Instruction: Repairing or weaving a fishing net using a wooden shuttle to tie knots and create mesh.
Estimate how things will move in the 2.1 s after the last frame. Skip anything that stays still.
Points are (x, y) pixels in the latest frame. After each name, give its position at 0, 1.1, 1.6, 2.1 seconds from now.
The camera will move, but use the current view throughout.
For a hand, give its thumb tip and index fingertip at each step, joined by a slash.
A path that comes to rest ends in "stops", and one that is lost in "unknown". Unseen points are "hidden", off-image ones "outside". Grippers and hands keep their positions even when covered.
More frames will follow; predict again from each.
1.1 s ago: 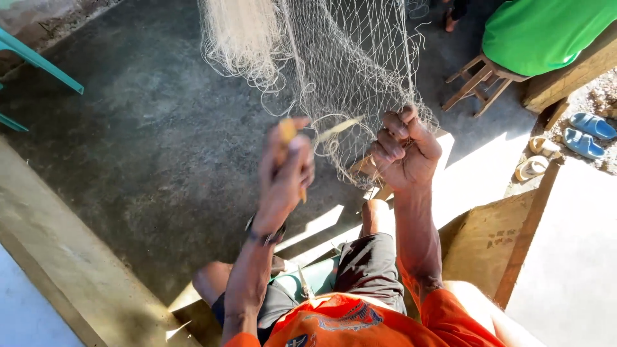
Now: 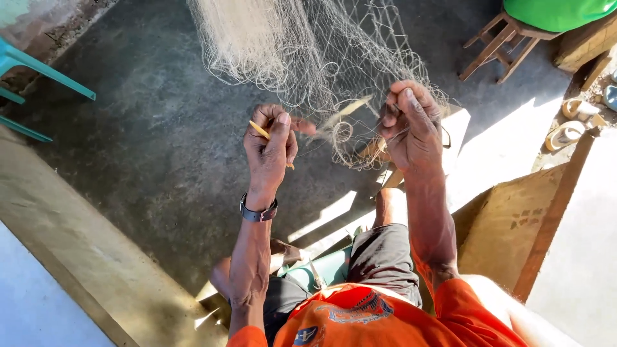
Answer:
white fishing net: (352, 72) (287, 99) stops
pale netting shuttle wound with line: (345, 112) (301, 133) (294, 141) (294, 140)
left hand: (285, 114)/(285, 123) (283, 150)/(246, 118) (279, 151)/(238, 122) (286, 151)/(246, 121)
right hand: (407, 95)/(396, 88) (327, 133)/(329, 130) (332, 129)/(331, 126) (332, 128)/(335, 132)

